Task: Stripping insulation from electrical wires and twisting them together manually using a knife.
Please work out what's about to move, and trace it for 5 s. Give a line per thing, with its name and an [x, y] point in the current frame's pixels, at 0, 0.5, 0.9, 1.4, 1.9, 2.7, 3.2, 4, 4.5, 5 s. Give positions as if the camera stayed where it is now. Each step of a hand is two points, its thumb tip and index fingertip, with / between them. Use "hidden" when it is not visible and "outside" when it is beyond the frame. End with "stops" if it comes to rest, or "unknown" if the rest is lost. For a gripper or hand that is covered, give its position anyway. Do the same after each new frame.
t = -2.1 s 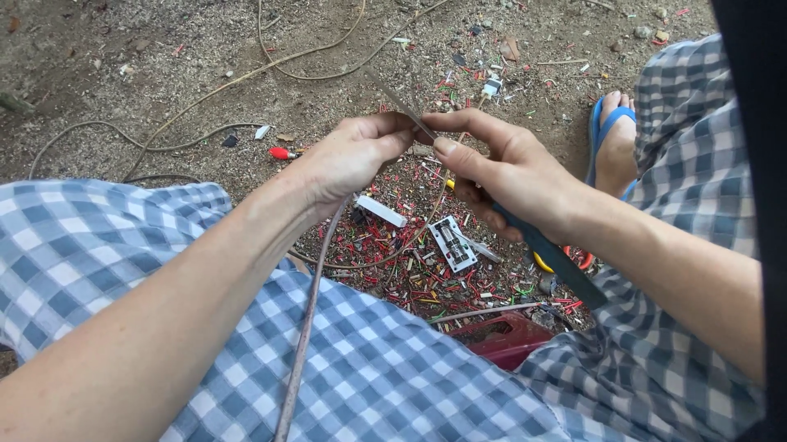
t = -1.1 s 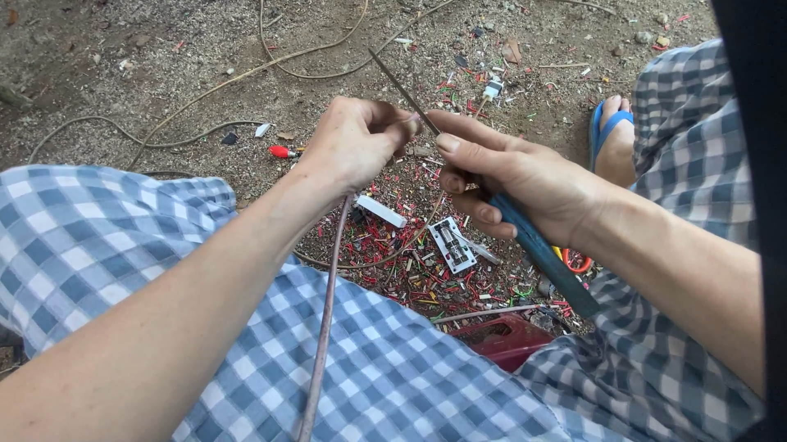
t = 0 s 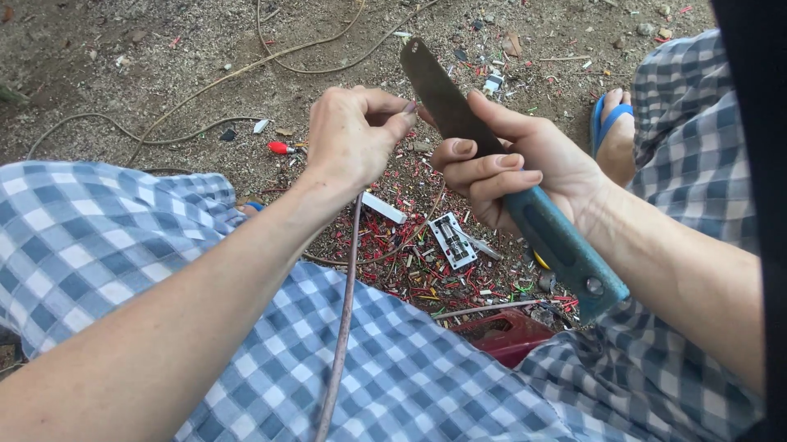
knife with blue handle: [509, 182] [506, 182] [498, 184] [497, 193] [486, 201] [522, 195] [509, 202] [510, 178] [505, 172] [507, 188]
pinkish-grey electrical cable: [352, 270] [351, 271] [351, 268] [348, 268] [345, 275] [327, 275] [365, 287] [370, 290] [357, 284] [368, 289]
left hand: [403, 120]/[408, 110] [405, 123]/[413, 112] [405, 127]/[413, 117] [403, 141]/[417, 131] [405, 155]/[416, 149] [386, 136]/[392, 145] [429, 165]/[433, 171] [438, 154]/[434, 162] [436, 131]/[444, 137] [438, 153]/[436, 165]
right hand: [479, 93]/[443, 121] [471, 95]/[464, 139] [464, 103]/[471, 150] [458, 122]/[458, 159] [445, 135]/[445, 153] [480, 124]/[498, 114] [458, 163]/[475, 136] [457, 163]/[460, 125] [461, 147]/[457, 144] [457, 161]/[444, 145]

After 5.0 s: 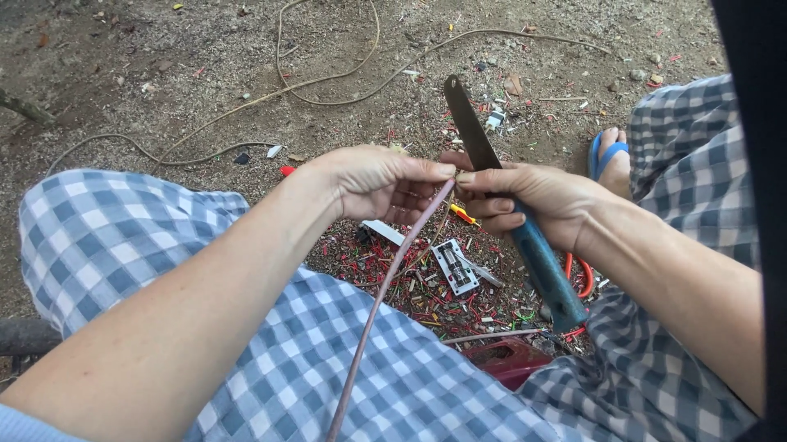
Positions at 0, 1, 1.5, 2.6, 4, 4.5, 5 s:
knife with blue handle: [512, 205] [507, 219] [502, 223] [492, 211] [499, 187] [503, 182] [500, 191]
pinkish-grey electrical cable: [379, 297] [388, 307] [362, 306] [372, 312] [352, 298] [361, 299] [356, 288]
left hand: [448, 171]/[446, 182] [454, 193]/[447, 215] [448, 210]/[448, 227] [441, 206]/[450, 232] [438, 193]/[447, 210] [436, 188]/[446, 199] [414, 150]/[432, 162]
right hand: [465, 179]/[453, 164] [459, 198]/[448, 178] [458, 215]/[449, 186] [457, 215]/[447, 165] [453, 185]/[445, 142] [462, 175]/[459, 139] [481, 133]/[439, 146]

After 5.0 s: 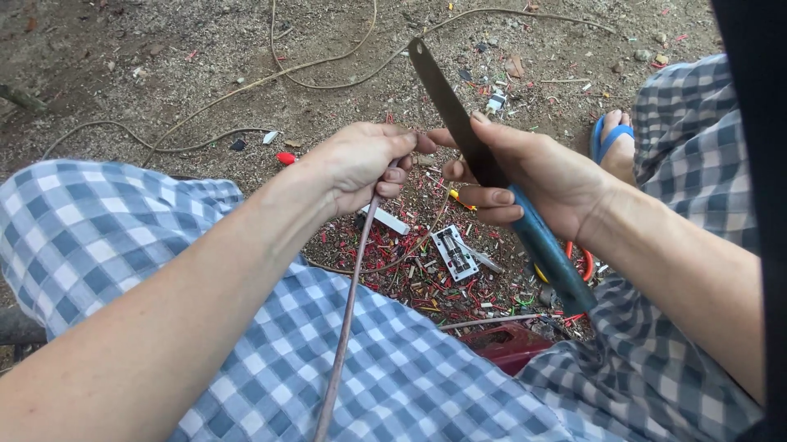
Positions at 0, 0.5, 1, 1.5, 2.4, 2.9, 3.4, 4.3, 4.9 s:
knife with blue handle: [499, 178] [501, 165] [498, 167] [496, 162] [493, 172] [505, 166] [501, 188] [504, 198] [491, 179]
pinkish-grey electrical cable: [354, 280] [372, 282] [373, 283] [330, 272] [320, 273] [331, 267] [326, 274] [336, 301] [354, 277]
left hand: [411, 138]/[430, 150] [428, 144]/[445, 165] [437, 150]/[450, 170] [430, 159]/[444, 185] [436, 196]/[443, 228] [443, 192]/[453, 220] [436, 212]/[443, 238] [420, 186]/[433, 206] [409, 135]/[426, 143]
right hand: [480, 118]/[437, 132] [452, 135]/[454, 137] [451, 139]/[456, 151] [446, 155]/[464, 167] [450, 196]/[458, 204] [458, 186]/[483, 196] [449, 203]/[476, 207] [466, 172]/[476, 179] [469, 114]/[440, 134]

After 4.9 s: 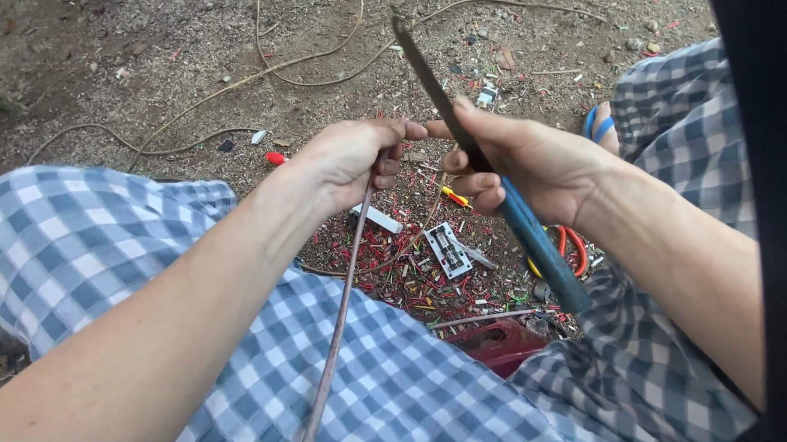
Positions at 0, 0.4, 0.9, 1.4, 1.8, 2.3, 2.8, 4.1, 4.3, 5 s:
knife with blue handle: [487, 172] [478, 196] [478, 197] [480, 198] [477, 203] [486, 205] [488, 205] [479, 203] stops
pinkish-grey electrical cable: [350, 273] [347, 271] [342, 271] [342, 271] [334, 272] [331, 275] [323, 273] [318, 272] stops
left hand: [403, 128]/[420, 136] [413, 130]/[422, 147] [406, 136]/[430, 147] [405, 138]/[423, 151] [404, 140]/[420, 156] [417, 131]/[422, 157] [414, 130]/[413, 169] [415, 125]/[411, 166] [414, 128]/[409, 170] [416, 130]/[406, 174]
right hand: [463, 106]/[434, 126] [437, 165]/[413, 121] [437, 161]/[416, 122] [432, 164]/[413, 122] [427, 163]/[409, 125] [439, 166]/[416, 135] [438, 157]/[416, 135] [435, 156]/[417, 137] [435, 157]/[417, 141] [437, 155]/[419, 154]

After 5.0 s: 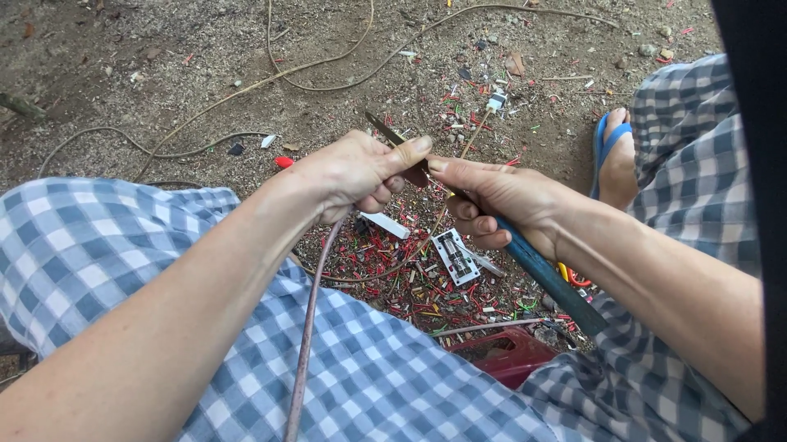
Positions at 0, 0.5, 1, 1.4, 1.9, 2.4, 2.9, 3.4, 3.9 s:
knife with blue handle: [486, 219] [489, 212] [515, 183] [538, 168] [519, 186] [519, 187] [505, 192] [487, 208] [483, 205]
pinkish-grey electrical cable: [316, 282] [313, 277] [305, 283] [334, 281] [334, 281] [326, 280] [331, 279] stops
left hand: [420, 143]/[410, 185] [437, 121]/[415, 173] [428, 144]/[371, 177] [394, 124]/[427, 148] [408, 135]/[435, 124] [402, 139]/[432, 133] [402, 141]/[426, 138] [401, 145]/[423, 159] [408, 136]/[420, 144]
right hand: [442, 168]/[424, 165] [443, 137]/[442, 170] [474, 104]/[478, 125] [510, 85]/[519, 117] [483, 115]/[496, 154] [487, 118]/[504, 139] [467, 124]/[461, 150] [442, 143]/[421, 153] [445, 139]/[418, 135]

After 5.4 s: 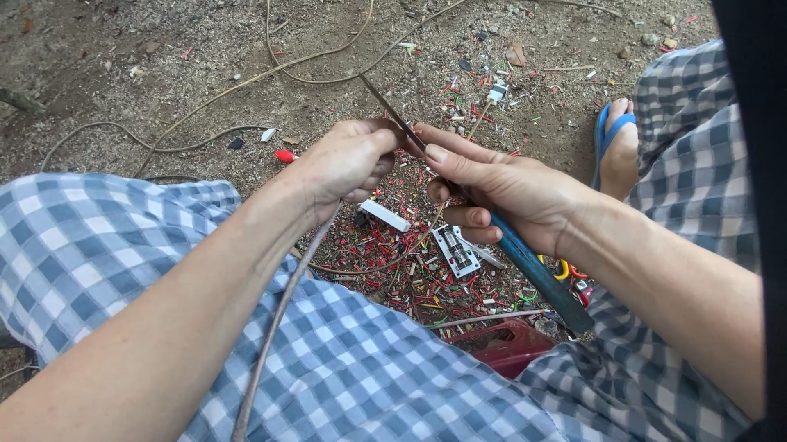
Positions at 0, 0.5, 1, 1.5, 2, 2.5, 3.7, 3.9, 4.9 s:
knife with blue handle: [477, 205] [476, 204] [480, 205] [481, 204] [491, 188] [486, 187] [475, 208] [468, 210] [476, 221]
pinkish-grey electrical cable: [299, 270] [303, 271] [304, 273] [304, 274] [309, 273] [331, 273] [333, 274] [329, 274] [331, 280]
left hand: [400, 135]/[421, 153] [395, 143]/[421, 148] [403, 132]/[421, 149] [389, 97]/[410, 148] [395, 119]/[414, 139] [414, 129]/[417, 130] [405, 135]/[424, 148] [392, 136]/[416, 150] [396, 146]/[420, 162]
right hand: [439, 151]/[412, 127] [437, 153]/[413, 119] [436, 153]/[417, 120] [436, 153]/[417, 120] [463, 118]/[435, 122] [458, 127]/[442, 138] [430, 165]/[419, 116] [427, 177]/[425, 100] [429, 172]/[418, 123]

